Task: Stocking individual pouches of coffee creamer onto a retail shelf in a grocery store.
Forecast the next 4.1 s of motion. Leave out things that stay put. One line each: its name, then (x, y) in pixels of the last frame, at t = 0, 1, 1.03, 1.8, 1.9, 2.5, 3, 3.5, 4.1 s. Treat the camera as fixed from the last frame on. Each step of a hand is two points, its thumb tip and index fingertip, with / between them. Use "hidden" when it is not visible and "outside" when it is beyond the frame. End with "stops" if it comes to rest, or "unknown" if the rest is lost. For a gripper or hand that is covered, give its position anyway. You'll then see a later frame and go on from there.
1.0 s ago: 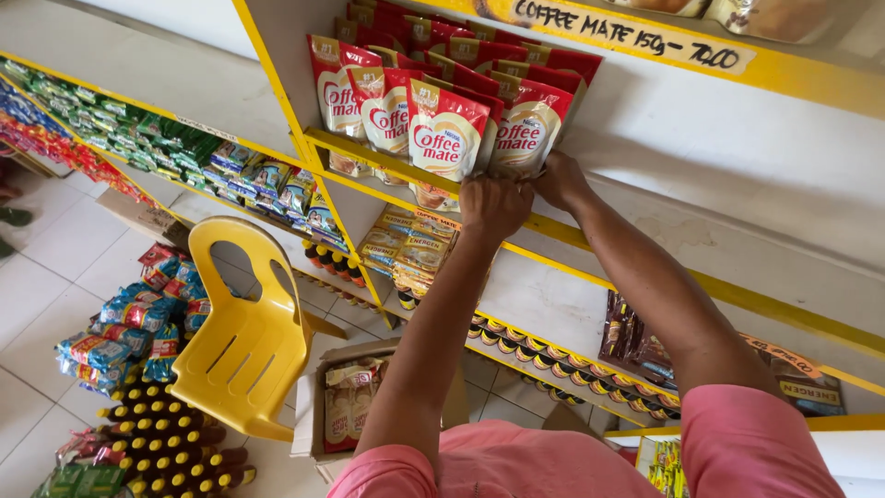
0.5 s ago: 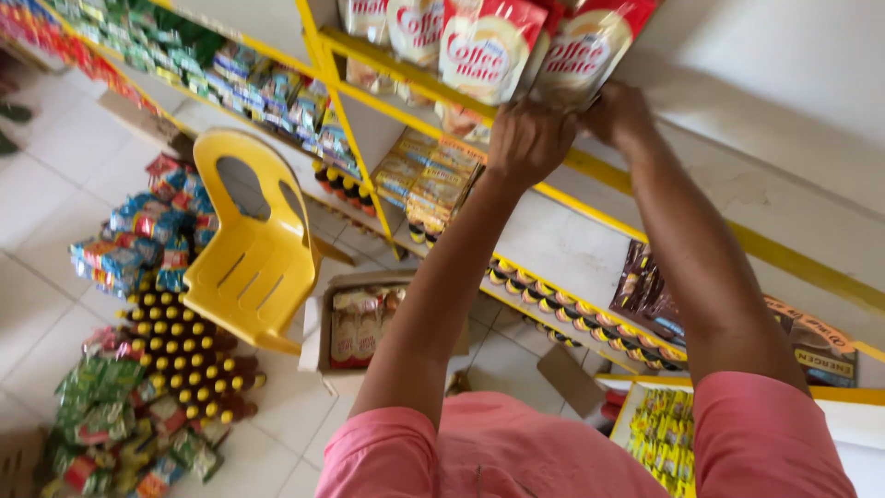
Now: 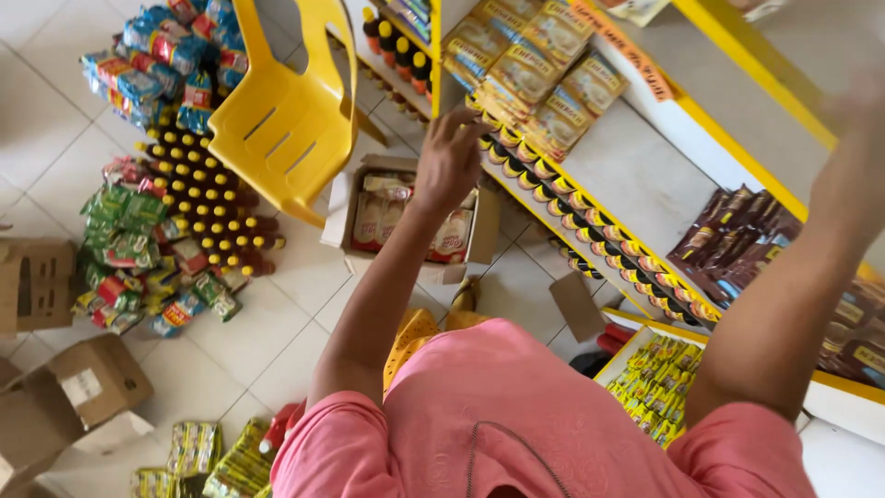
red and cream Coffee-mate pouch: (452, 232) (452, 232) (452, 232) (460, 191) (461, 195) (463, 194) (448, 194) (455, 207) (494, 197)
left hand: (477, 143)/(487, 125) (457, 241)/(460, 237) (462, 239)/(465, 236) (475, 200)/(476, 196) (482, 201)/(481, 198) (480, 203)/(478, 199) (461, 218)/(458, 213) (440, 249)/(438, 241) (451, 273)/(454, 247)
right hand: (854, 106)/(842, 96) (472, 225)/(471, 217) (474, 222)/(472, 215) (464, 182)/(456, 177) (462, 180)/(454, 174) (464, 183)/(460, 179) (458, 204)/(463, 199) (447, 248)/(451, 235) (476, 275)/(480, 252)

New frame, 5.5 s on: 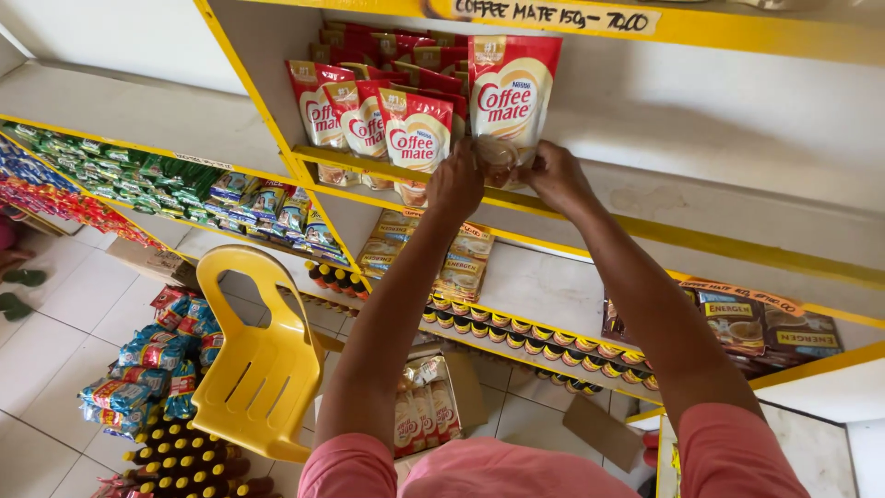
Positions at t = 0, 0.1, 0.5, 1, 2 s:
red and cream Coffee-mate pouch: (509, 108) (503, 109) (494, 132) (491, 138) (498, 146)
left hand: (478, 163)/(468, 146) (472, 166)/(462, 153) (460, 164)/(456, 169) (484, 180)/(465, 182) (504, 190)/(498, 194)
right hand: (513, 173)/(522, 161) (508, 174)/(517, 164) (500, 193)/(505, 173) (495, 195)/(507, 177) (513, 182)/(519, 179)

